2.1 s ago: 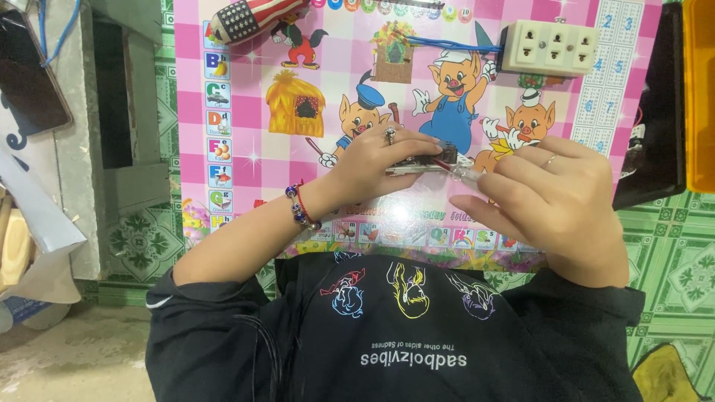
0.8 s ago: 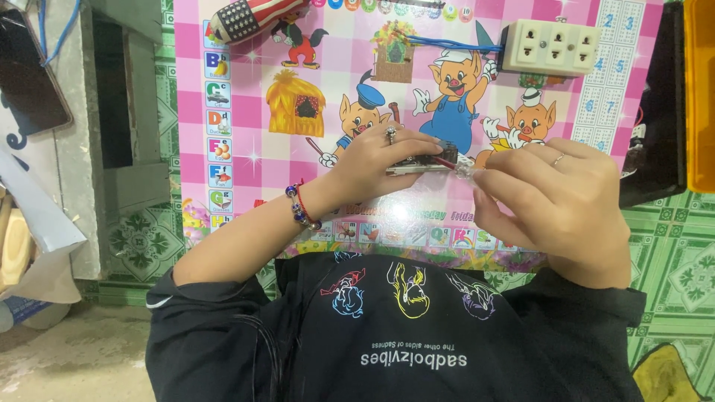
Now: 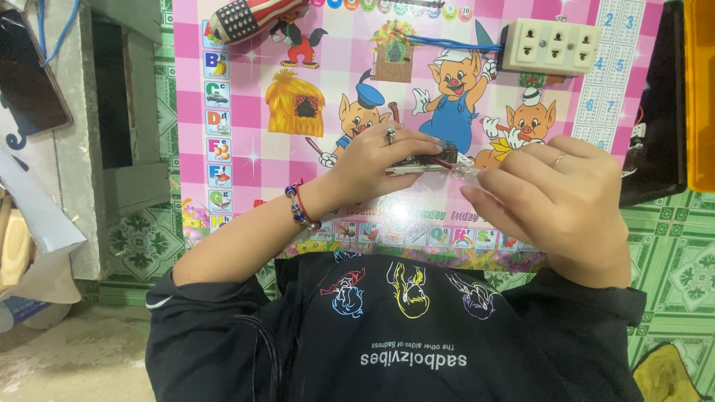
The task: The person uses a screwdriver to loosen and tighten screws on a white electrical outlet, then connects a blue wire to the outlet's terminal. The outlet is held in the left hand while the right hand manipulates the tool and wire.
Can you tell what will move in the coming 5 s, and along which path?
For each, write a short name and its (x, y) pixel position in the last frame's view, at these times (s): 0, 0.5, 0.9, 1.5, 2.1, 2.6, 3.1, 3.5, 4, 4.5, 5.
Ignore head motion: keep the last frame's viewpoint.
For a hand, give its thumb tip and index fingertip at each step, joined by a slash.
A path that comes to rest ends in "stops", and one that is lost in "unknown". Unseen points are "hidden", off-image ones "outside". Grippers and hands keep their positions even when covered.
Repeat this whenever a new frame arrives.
white outlet plate with black back: (429, 160) (429, 160) (429, 160) (429, 160) (428, 160) (420, 144) stops
clear screwdriver with red shaft: (470, 172) (470, 171) (472, 172) (473, 173) (501, 172) (523, 40) (532, 102) (482, 156) (475, 162) (471, 160) (466, 159)
left hand: (423, 170)/(435, 150) (422, 169)/(436, 151) (425, 169)/(438, 151) (424, 170)/(435, 150) (421, 167)/(434, 147) (410, 134)/(411, 118) (422, 156)/(421, 109) (419, 153)/(434, 130) stops
right hand: (460, 181)/(492, 182) (490, 167)/(490, 182) (488, 169)/(497, 185) (475, 175)/(492, 181) (495, 174)/(515, 181) (556, 3)/(572, 19) (561, 68)/(570, 70) (477, 144)/(504, 169) (476, 153)/(507, 178) (478, 156)/(507, 156) (470, 153)/(508, 158)

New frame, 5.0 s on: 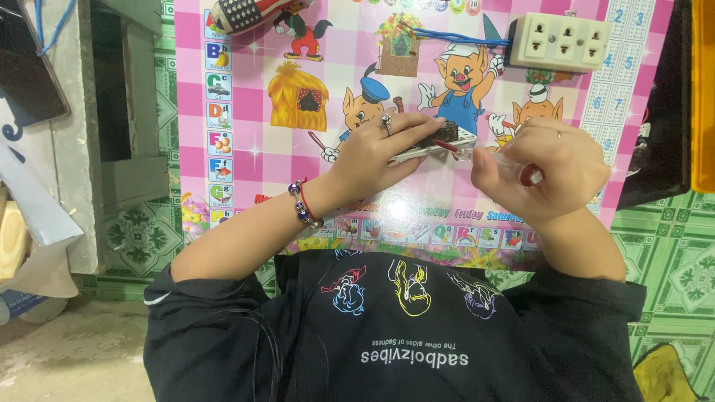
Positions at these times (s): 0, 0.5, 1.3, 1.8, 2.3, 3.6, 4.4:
clear screwdriver with red shaft: (474, 156) (477, 163) (480, 159) (520, 158) (490, 172) (473, 171) (478, 164)
right hand: (478, 150)/(516, 156) (454, 172)/(504, 175) (481, 155)/(507, 175) (515, 155)/(537, 158) (500, 154)/(523, 165) (455, 176)/(497, 177) (483, 162)/(497, 164)

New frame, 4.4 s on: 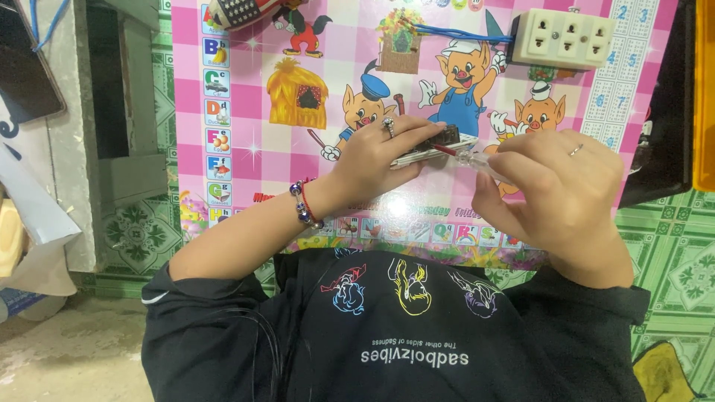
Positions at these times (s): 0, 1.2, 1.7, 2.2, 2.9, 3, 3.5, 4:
white outlet plate with black back: (433, 144) (418, 160) (430, 165) (431, 166) (435, 168) (437, 173) (441, 180) (432, 163)
clear screwdriver with red shaft: (478, 163) (445, 162) (442, 148) (450, 148) (472, 107) (464, 79) (532, 30) (534, 109)
left hand: (425, 158)/(440, 127) (428, 168)/(445, 121) (430, 178)/(439, 109) (425, 179)/(436, 108) (431, 183)/(434, 108) (436, 189)/(441, 121) (431, 175)/(453, 178) (408, 170)/(434, 130)
right hand: (484, 161)/(498, 164) (443, 159)/(445, 161) (442, 154)/(435, 150) (441, 154)/(440, 151) (454, 121)/(450, 115) (471, 76)/(459, 76) (517, 26)/(504, 16) (548, 96)/(552, 96)

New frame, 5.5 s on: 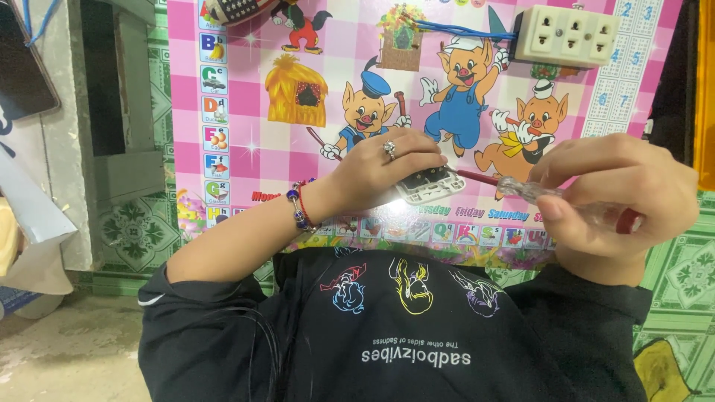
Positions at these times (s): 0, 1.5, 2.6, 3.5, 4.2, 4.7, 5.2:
white outlet plate with black back: (427, 179) (418, 150) (379, 141) (381, 138) (382, 140) (390, 141) (385, 159)
clear screwdriver with red shaft: (534, 192) (477, 51) (479, 162) (541, 143) (481, 172) (488, 169) (490, 165)
cream three-socket power strip: (569, 36) (569, 36) (511, 88) (512, 74) (506, 91) (511, 91) (514, 89)
blue wire pair: (467, 31) (479, 22) (446, 152) (475, 140) (440, 149) (448, 146) (451, 141)
left hand: (430, 171)/(441, 157) (416, 161)/(430, 149) (399, 124)/(407, 85) (400, 123)/(412, 88) (394, 119)/(413, 84) (385, 113)/(403, 87) (392, 113)/(398, 108)
right hand: (543, 199)/(564, 207) (498, 33)/(500, 33) (452, 151)/(451, 145) (498, 124)/(493, 129) (460, 149)/(447, 147) (460, 149)/(455, 144) (465, 143)/(459, 141)

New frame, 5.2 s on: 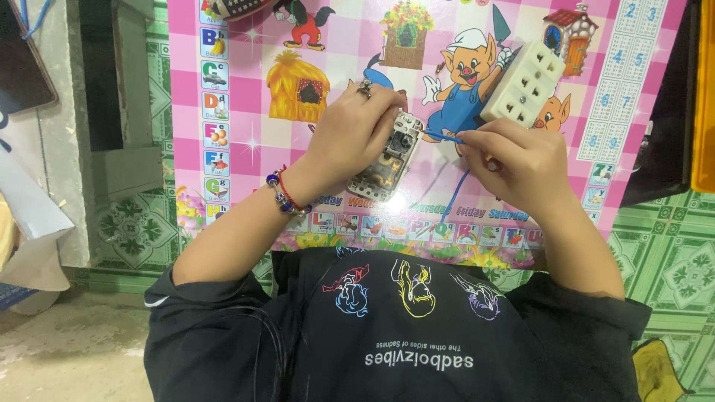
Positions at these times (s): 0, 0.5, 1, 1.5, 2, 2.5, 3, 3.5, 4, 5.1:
left hand: (394, 111)/(400, 105) (426, 157)/(441, 132) (423, 141)/(423, 136) (421, 137)/(419, 129) (417, 122)/(407, 129) (427, 149)/(430, 118) (420, 135)/(425, 124) (419, 144)/(415, 145) (422, 146)/(424, 127) (416, 128)/(420, 134)
right hand: (467, 142)/(462, 139) (458, 153)/(452, 147) (459, 150)/(454, 147) (463, 142)/(464, 144) stops

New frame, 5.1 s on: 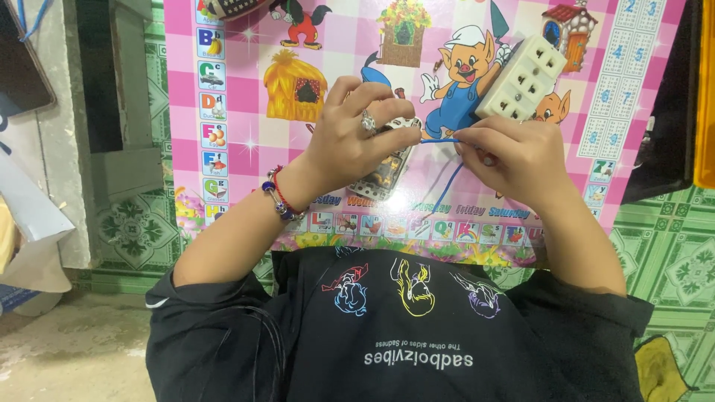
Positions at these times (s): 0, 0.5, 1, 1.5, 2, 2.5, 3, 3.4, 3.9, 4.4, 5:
white outlet plate with black back: (388, 162) (388, 162) (388, 162) (388, 162) (388, 162) (388, 162) (384, 152) (397, 146) (401, 130) stops
clear screwdriver with red shaft: (488, 160) (486, 157) (487, 158) (487, 161) (487, 161) (480, 162) (486, 161) (515, 154) (494, 169) stops
blue wire pair: (448, 140) (448, 133) (447, 137) (446, 139) (447, 136) (442, 140) (447, 138) (484, 121) (451, 147) stops
left hand: (413, 127)/(417, 132) (419, 121)/(418, 112) (411, 126)/(419, 124) (412, 134)/(409, 142) (404, 123)/(406, 137) (412, 133)/(400, 143) (388, 184)/(392, 94) (374, 199)/(418, 96) (396, 178)/(428, 91) (394, 175)/(436, 100) (393, 177)/(440, 112)
right hand: (461, 142)/(461, 140) (458, 136)/(460, 138) (461, 137)/(457, 137) (461, 138)/(455, 137) (462, 138)/(455, 136) (455, 142)/(450, 139) (459, 139)/(460, 140) (492, 122)/(487, 119) (462, 143)/(465, 147) stops

